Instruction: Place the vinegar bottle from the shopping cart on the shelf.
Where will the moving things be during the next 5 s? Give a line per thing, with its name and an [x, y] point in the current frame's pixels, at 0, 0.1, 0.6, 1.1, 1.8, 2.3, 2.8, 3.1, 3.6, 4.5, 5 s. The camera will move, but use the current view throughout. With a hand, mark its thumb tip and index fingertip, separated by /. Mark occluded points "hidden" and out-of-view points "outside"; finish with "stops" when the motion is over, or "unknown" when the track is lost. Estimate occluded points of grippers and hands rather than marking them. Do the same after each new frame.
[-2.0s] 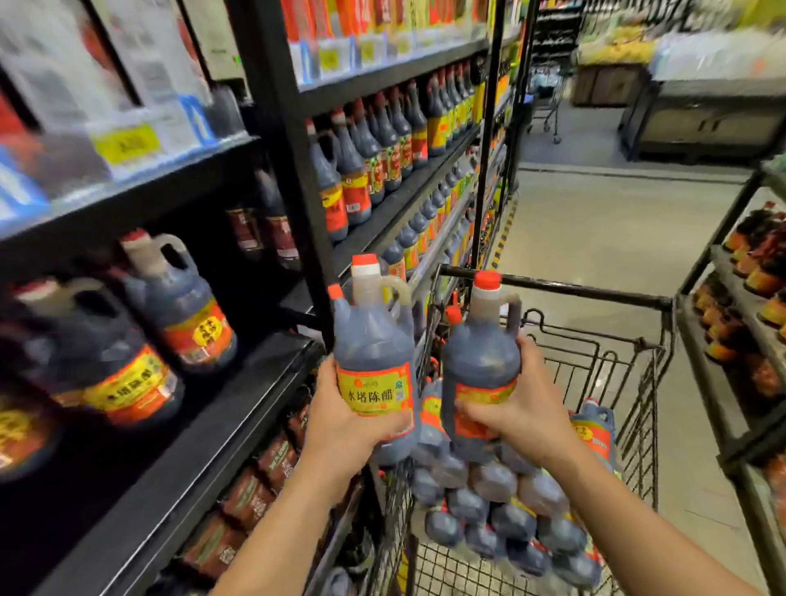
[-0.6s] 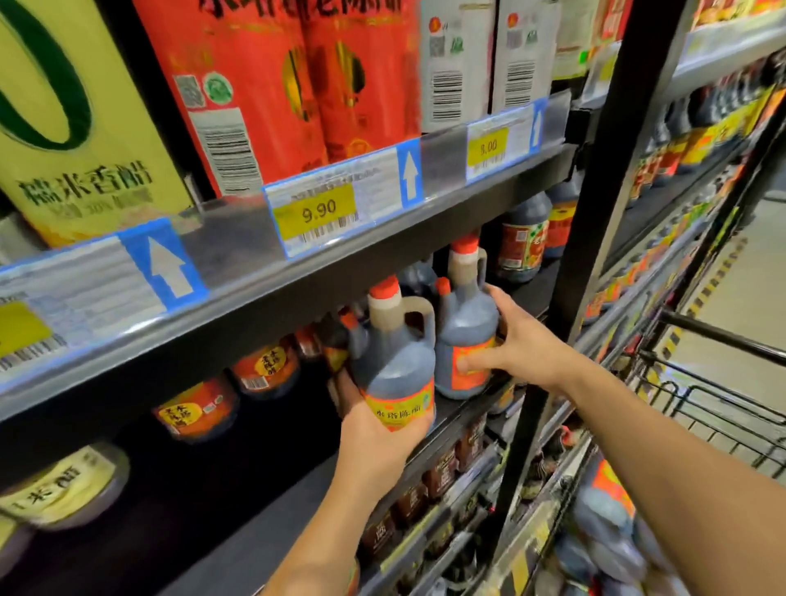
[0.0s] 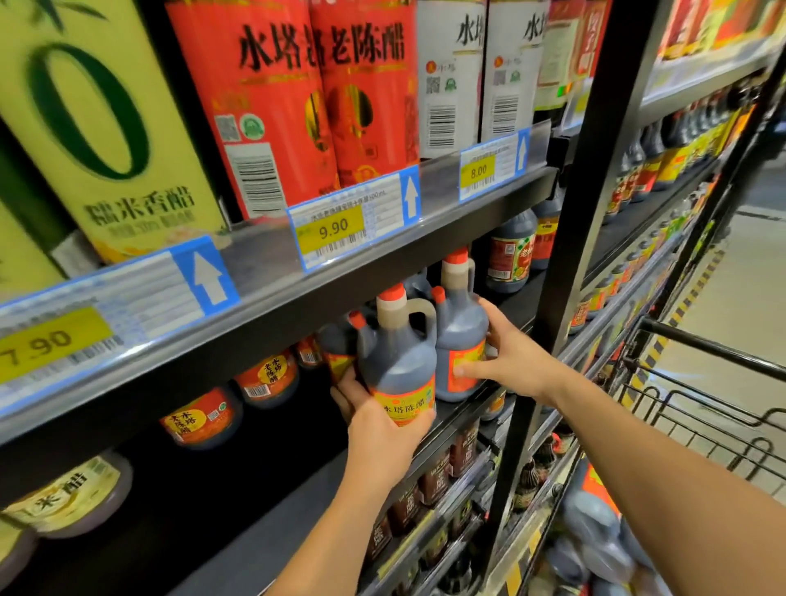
dark vinegar jug with red label and yellow circle: hidden hidden hidden [783, 574] [760, 552] [764, 548] [758, 520] [687, 500] [331, 566] [184, 483] [198, 439]
dark vinegar jug with red label and yellow circle: outside outside outside outside outside outside outside outside [512, 551] [295, 427] [289, 398]
left hand: [436, 404]/[368, 366] [436, 410]/[373, 377] [508, 484]/[461, 426] [684, 531]/[639, 459] outside/[705, 507] outside/[713, 517] outside/[713, 485] [716, 582]/[640, 454] outside/[322, 469] [248, 503]/[148, 439] [259, 455]/[153, 416]
right hand: [454, 371]/[467, 296] [453, 375]/[480, 298] [568, 439]/[590, 384] outside outside outside outside outside outside/[539, 472] [289, 467]/[328, 390] [282, 433]/[319, 369]

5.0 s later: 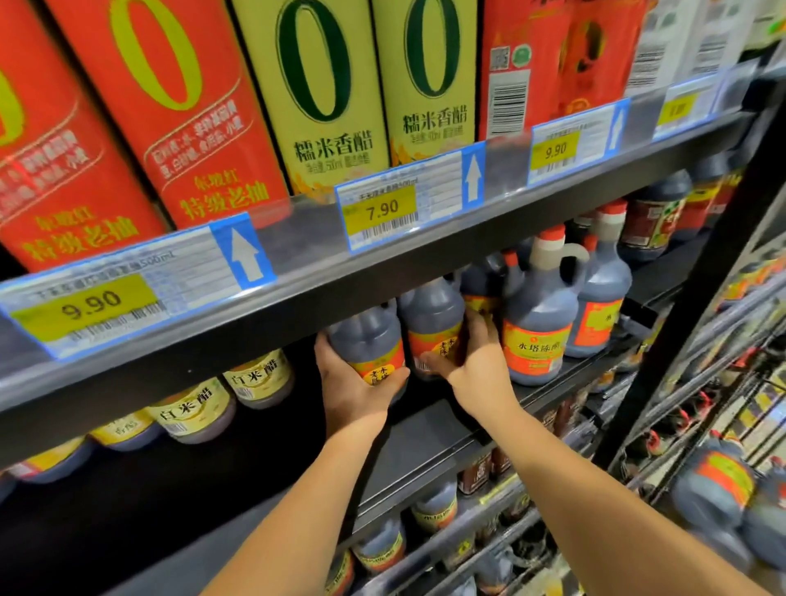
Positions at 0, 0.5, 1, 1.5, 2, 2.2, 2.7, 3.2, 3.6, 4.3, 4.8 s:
dark vinegar jug with yellow and orange label: [715, 482] [715, 482] [715, 482] [715, 482] [715, 482] [715, 482] [734, 471] [752, 482] [782, 493] [728, 440] [425, 415]
dark vinegar jug with yellow and orange label: [785, 513] [785, 513] [785, 513] [785, 513] [785, 513] [785, 513] outside outside outside outside [573, 425]
left hand: [407, 369]/[328, 324] [412, 362]/[326, 326] [421, 411]/[370, 380] [701, 501]/[662, 447] [781, 526]/[739, 468] [767, 527]/[729, 461] [745, 526]/[727, 445] [751, 512]/[744, 444] outside/[762, 458] outside/[707, 400] [482, 473]/[396, 387]
right hand: [424, 356]/[457, 307] [426, 347]/[452, 307] [477, 371]/[494, 335] [768, 488]/outside outside outside [785, 482]/outside outside outside outside [528, 476]/[604, 391]

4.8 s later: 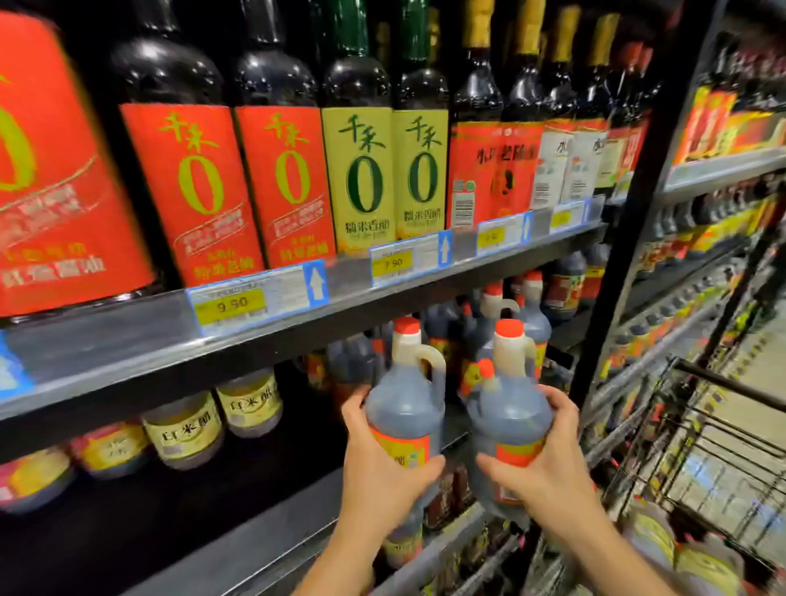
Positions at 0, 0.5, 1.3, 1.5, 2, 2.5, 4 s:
dark vinegar jug with yellow and orange label: [405, 415] [368, 417] [377, 406] stops
dark vinegar jug with yellow and orange label: [508, 418] [440, 394] [435, 380] stops
left hand: [447, 459]/[385, 393] [404, 439]/[342, 380] [411, 435]/[355, 379] [418, 443]/[351, 378] [413, 481]/[342, 420] outside/[548, 524] outside
right hand: [480, 461]/[526, 393] [421, 430]/[449, 370] [424, 406]/[440, 350] [425, 413]/[442, 356] [467, 456]/[492, 397] outside/[704, 529] outside

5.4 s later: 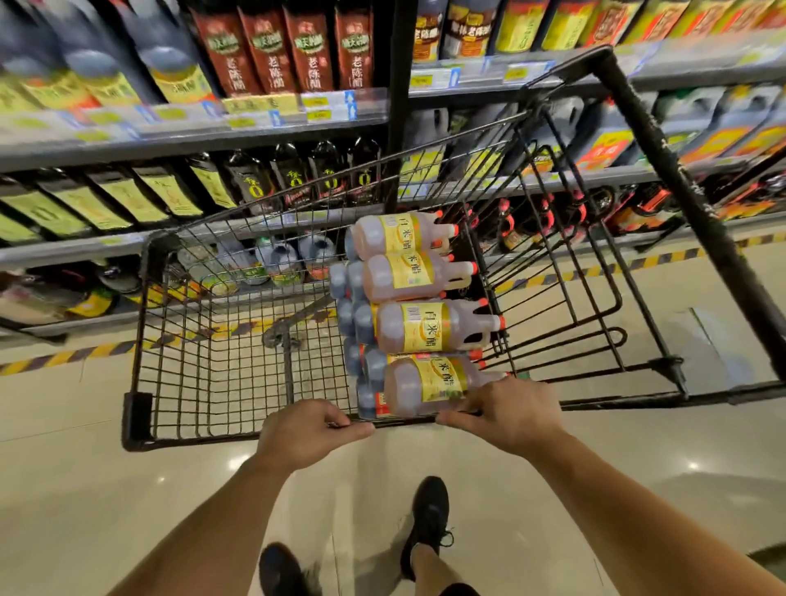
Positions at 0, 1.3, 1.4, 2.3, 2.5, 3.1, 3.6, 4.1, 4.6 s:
pale rice vinegar jug with yellow label: [399, 234] [399, 234] [399, 234] [399, 234] [399, 234] [399, 234] [399, 234] [252, 242] [246, 244]
pale rice vinegar jug with yellow label: [432, 326] [432, 326] [432, 326] [432, 326] [432, 326] [432, 326] [432, 326] [268, 340] [268, 343]
black wire shopping cart: [411, 301] [258, 327] [255, 330] [265, 327] stops
left hand: [374, 423]/[349, 425] [147, 469]/[158, 456] [127, 463]/[148, 450] [48, 212]/[77, 184] [21, 194]/[66, 163] outside/[25, 143] [134, 228]/[185, 194] [249, 259]/[260, 233] [227, 268]/[252, 244]
right hand: [441, 418]/[460, 394] [195, 460]/[268, 439] [188, 461]/[268, 439] [167, 253]/[184, 272] [77, 206]/[129, 243] outside/[46, 298] [208, 308]/[267, 360] [258, 308]/[309, 352] [256, 311]/[306, 356]

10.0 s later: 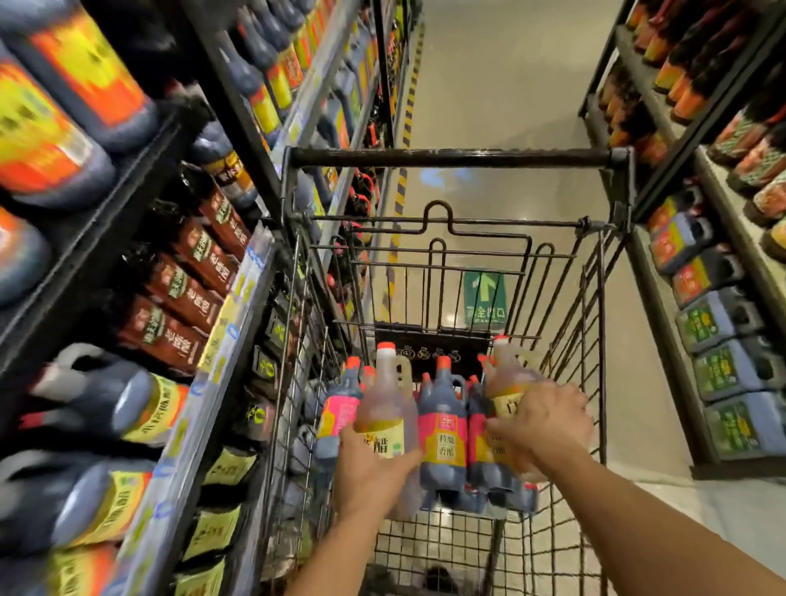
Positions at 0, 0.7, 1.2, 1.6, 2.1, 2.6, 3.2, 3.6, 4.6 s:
pale rice vinegar jug with yellow label: [386, 430] outside hidden hidden outside outside outside outside hidden
pale rice vinegar jug with yellow label: [516, 406] [303, 502] hidden outside outside outside outside outside hidden
dark vinegar jug with pink label: [486, 430] [486, 430] [486, 430] [486, 430] [486, 430] [486, 430] [486, 430] [486, 430] [448, 410]
dark vinegar jug with pink label: hidden hidden hidden hidden hidden hidden hidden [483, 451] [500, 416]
left hand: [421, 452]/[368, 429] outside unknown
right hand: [485, 417]/[548, 393] outside/[362, 457] outside outside outside outside [35, 592]/[94, 445] [419, 452]/[453, 435] [472, 422]/[513, 398]

